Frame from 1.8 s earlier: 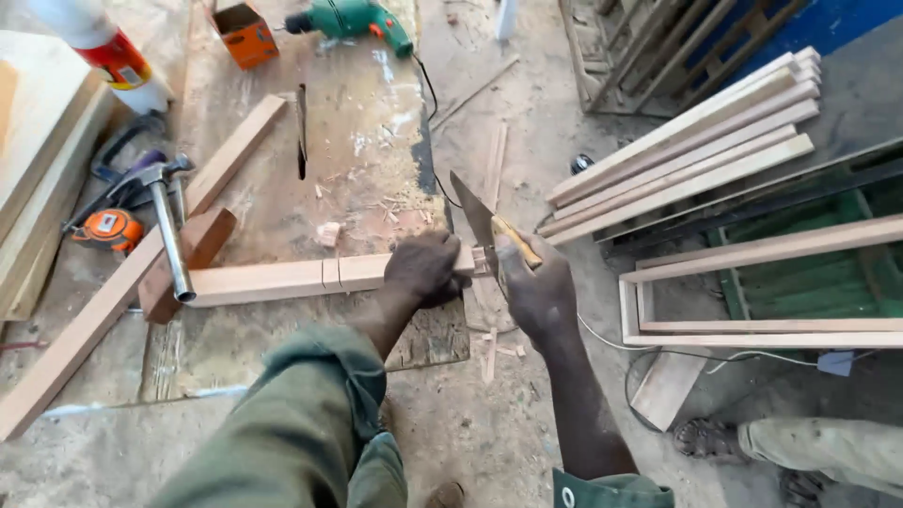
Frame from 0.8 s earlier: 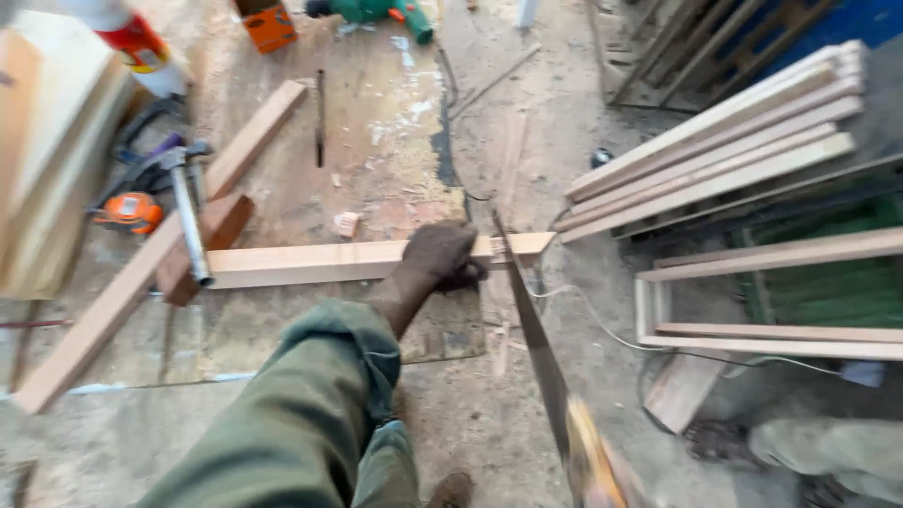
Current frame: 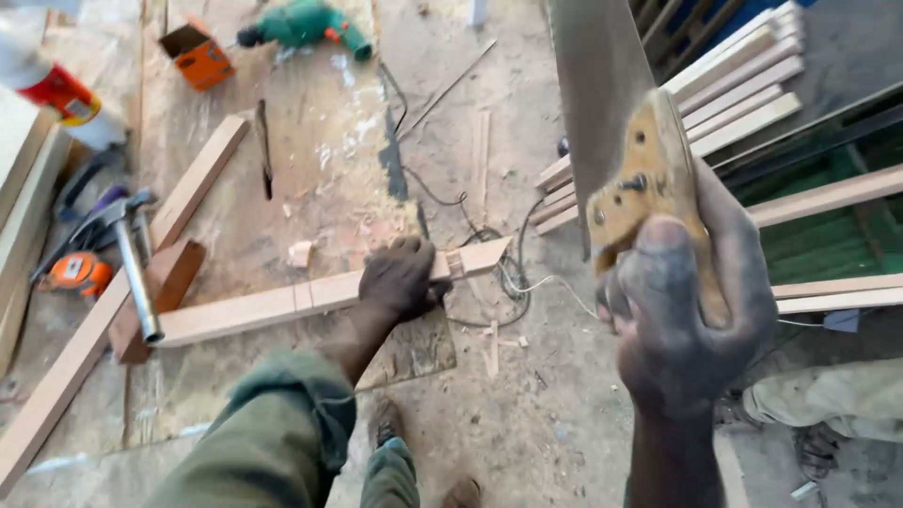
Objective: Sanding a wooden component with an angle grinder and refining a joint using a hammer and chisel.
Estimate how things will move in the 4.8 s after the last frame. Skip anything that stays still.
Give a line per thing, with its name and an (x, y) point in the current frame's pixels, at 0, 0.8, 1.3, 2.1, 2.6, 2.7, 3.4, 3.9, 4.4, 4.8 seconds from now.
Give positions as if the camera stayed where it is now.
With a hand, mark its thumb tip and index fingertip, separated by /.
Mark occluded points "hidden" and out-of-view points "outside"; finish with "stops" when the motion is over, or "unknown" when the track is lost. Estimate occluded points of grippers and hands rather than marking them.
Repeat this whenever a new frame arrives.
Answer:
hand saw with wooden handle: (614, 113) (529, 280) (587, 269) (608, 275) (553, 261) (561, 253) (578, 255) (537, 257) (591, 261) (572, 391)
notched wooden batten with mitred end: (336, 292) (336, 295) (339, 291) (357, 290) (355, 287) (354, 284) (352, 288) (357, 286) (344, 290) (348, 291)
left hand: (447, 283)/(431, 254) (428, 225)/(426, 218) (438, 276)/(426, 259) (447, 249)/(435, 265) (453, 248)/(436, 258) (450, 245)/(434, 259) (453, 245)/(435, 264) (454, 243)/(440, 259) (443, 247)/(431, 256) (440, 251)/(426, 266)
right hand: (656, 231)/(675, 169) (561, 342)/(576, 302) (554, 357)/(557, 323) (521, 332)/(524, 308) (498, 292)/(502, 278) (494, 263)/(497, 253) (501, 271)/(505, 261) (480, 260)/(489, 249) (554, 299)/(553, 282) (505, 351)/(506, 324)

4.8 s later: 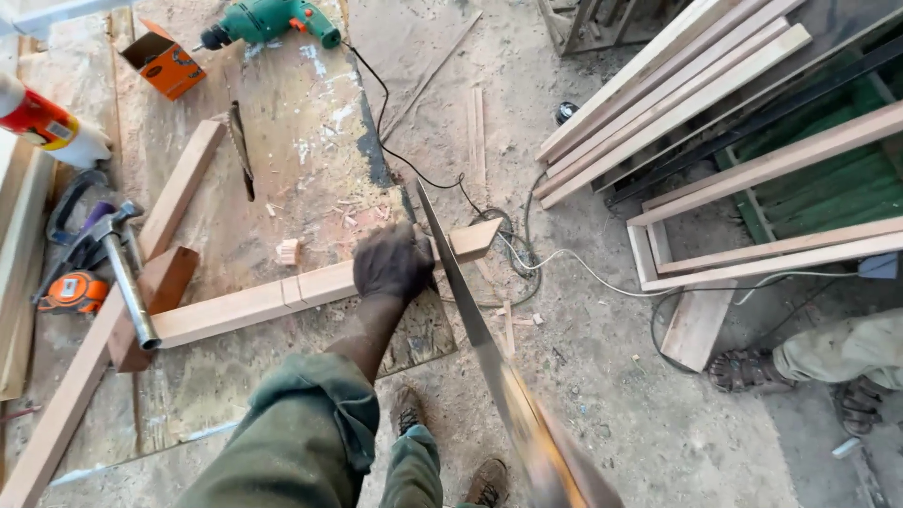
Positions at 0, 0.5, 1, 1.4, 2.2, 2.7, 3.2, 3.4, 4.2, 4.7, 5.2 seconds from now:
hand saw with wooden handle: (487, 353) (471, 190) (477, 275) (465, 234) (436, 238) (312, 142) (292, 143) stops
notched wooden batten with mitred end: (330, 284) (321, 281) (322, 286) (321, 286) (297, 340) (233, 347) stops
steel claw hammer: (126, 278) (126, 278) (126, 278) (126, 278) (126, 278) (126, 278) (121, 232) (188, 189) (412, 320) (383, 349) (445, 358)
chisel with purple handle: (93, 220) (93, 220) (93, 220) (93, 220) (93, 220) (93, 220) (93, 220) (93, 220) (103, 219) (242, 195) (306, 244)
left hand: (419, 233)/(408, 250) (419, 245)/(407, 235) (404, 246)/(409, 251) (420, 239)/(407, 243) (361, 334)/(369, 293) (153, 301)/(150, 305) (131, 285)/(144, 294) (145, 285)/(168, 301) (71, 222)/(74, 216) (217, 200)/(233, 194) (300, 254)/(300, 253)
right hand: (480, 326)/(484, 299) (505, 240)/(513, 214) (498, 351)/(511, 310) (481, 286)/(486, 255) (472, 331)/(474, 301) (325, 129)/(318, 141) (128, 238)/(152, 233) (110, 162)/(115, 169) (368, 288)/(379, 298) (329, 313)/(339, 316) (396, 323)/(399, 326)

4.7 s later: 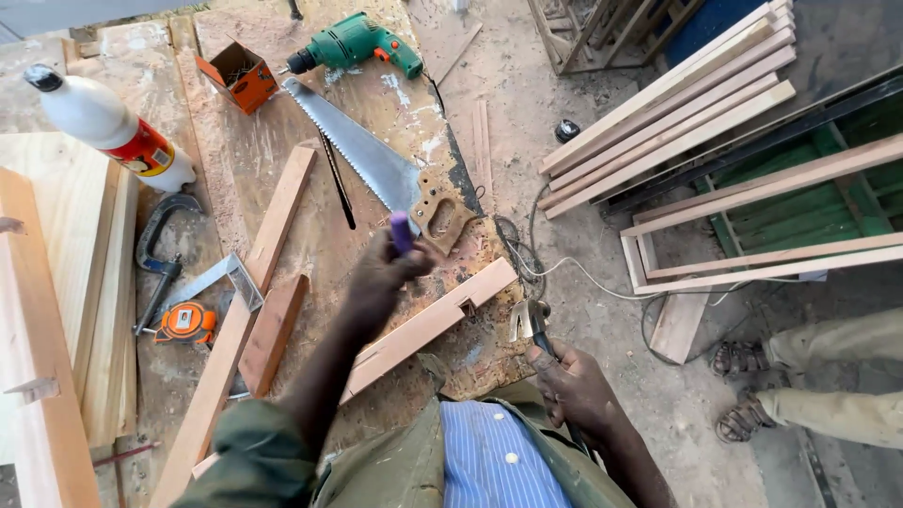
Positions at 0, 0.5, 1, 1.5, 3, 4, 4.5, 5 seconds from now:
notched wooden batten with mitred end: (381, 358) (381, 358) (381, 358) (381, 358) (376, 376) (363, 384) stops
steel claw hammer: (562, 378) (607, 381) (626, 370) (625, 376) (557, 307) (549, 317) (526, 312) (505, 322)
chisel with purple handle: (404, 240) (445, 280) (454, 281) (458, 283) (481, 323) (466, 308) hidden hidden
left hand: (425, 254)/(423, 245) (468, 295)/(464, 293) (481, 295)/(469, 287) (478, 292)/(470, 277) (485, 334)/(488, 316) (488, 319)/(481, 308) (495, 328)/(484, 316) (482, 329)/(471, 311)
right hand: (528, 351)/(520, 351) (590, 359)/(574, 358) (617, 362)/(598, 353) (614, 373)/(605, 381) (546, 267)/(544, 302) (550, 297)/(543, 317) (538, 324)/(530, 326) (513, 345)/(517, 340)

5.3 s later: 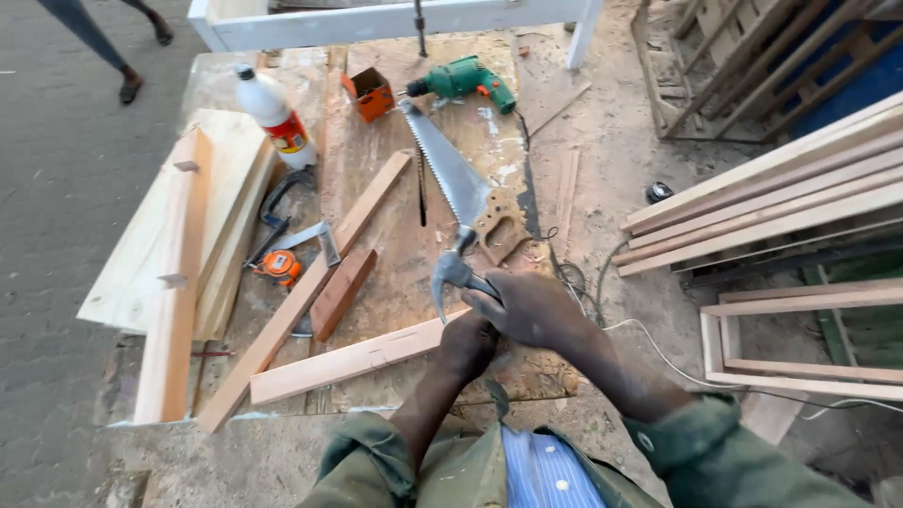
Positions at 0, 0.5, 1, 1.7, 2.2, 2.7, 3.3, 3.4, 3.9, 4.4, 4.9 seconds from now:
notched wooden batten with mitred end: (392, 347) (414, 335) (428, 310) (415, 339) (427, 356) (421, 342) (425, 343) (426, 343) (453, 341) stops
steel claw hammer: (494, 296) (436, 269) stops
chisel with purple handle: hidden hidden (505, 324) (512, 323) (511, 340) (485, 313) (495, 319) (496, 321) (510, 320) (506, 331) (486, 322)
left hand: (499, 321)/(496, 326) (426, 348)/(422, 328) (438, 324)/(419, 316) (427, 341)/(426, 350) (428, 362)/(420, 354) (427, 340)/(426, 341) (409, 339)/(424, 339) (414, 345)/(424, 337) (426, 360)/(435, 345) (425, 363)/(435, 350) (430, 346)/(444, 342)
right hand: (471, 296)/(493, 299) (485, 308)/(493, 316) (513, 372)/(508, 319) (505, 332)/(520, 348) (514, 351)/(509, 340) (487, 329)/(495, 337) (503, 341)/(508, 337) (505, 340)/(510, 337) (505, 324)/(506, 329) (509, 349)/(510, 351) (486, 327)/(484, 316)

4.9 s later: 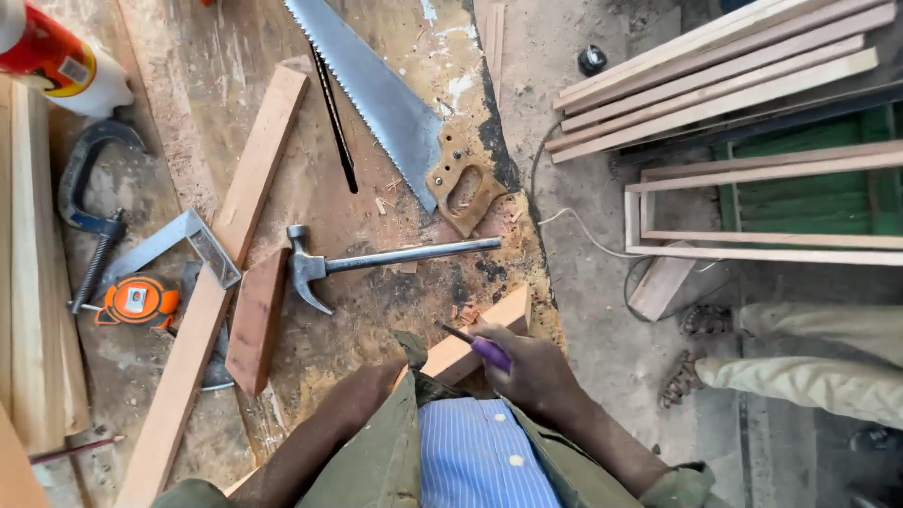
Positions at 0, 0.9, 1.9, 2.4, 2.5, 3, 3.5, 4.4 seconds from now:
notched wooden batten with mitred end: (437, 363) (434, 359) (438, 356) (438, 353) (438, 352) (464, 335) (457, 335) (458, 330)
chisel with purple handle: (478, 344) (550, 323) (535, 321) (540, 329) (574, 324) (534, 354) (524, 356) (508, 340)
left hand: (415, 392)/(425, 368) (405, 396)/(386, 389) (405, 389)/(395, 393) (410, 389)/(399, 385) (402, 382)/(391, 387) (448, 318)/(443, 334) (459, 369)/(439, 333) (461, 363)/(441, 322)
right hand: (481, 354)/(474, 335) (532, 338)/(528, 347) (510, 332)/(512, 354) (511, 332)/(527, 344) (546, 321)/(553, 335) (544, 368)/(535, 357) (524, 365)/(528, 371) (514, 368)/(508, 355)

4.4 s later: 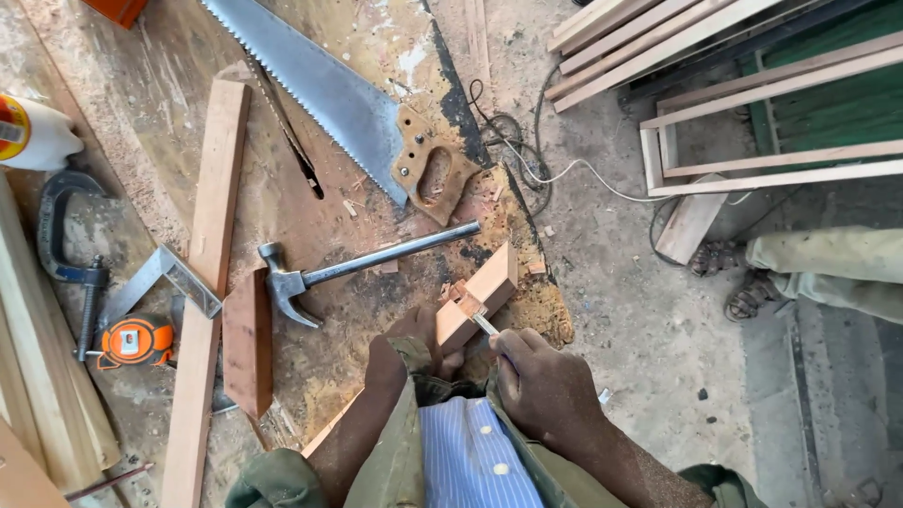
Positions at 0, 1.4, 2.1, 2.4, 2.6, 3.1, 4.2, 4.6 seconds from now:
notched wooden batten with mitred end: (451, 325) (455, 329) (452, 310) (450, 308) (442, 306) (448, 309) (438, 306) (447, 306)
chisel with purple handle: (494, 334) (512, 349) (511, 323) (495, 312) (487, 317) (498, 314) (484, 305) (486, 298)
left hand: (458, 358)/(433, 318) (458, 354)/(432, 332) (456, 349)/(428, 317) (458, 349)/(426, 318) (448, 344)/(419, 310) (456, 347)/(426, 318) (449, 341)/(417, 309) (454, 342)/(424, 311)
right hand: (504, 363)/(496, 350) (514, 370)/(511, 365) (514, 337)/(511, 328) (499, 331)/(506, 332) (484, 327)/(492, 318) (513, 341)/(513, 339) (498, 329)/(500, 336) (503, 330)/(504, 324)

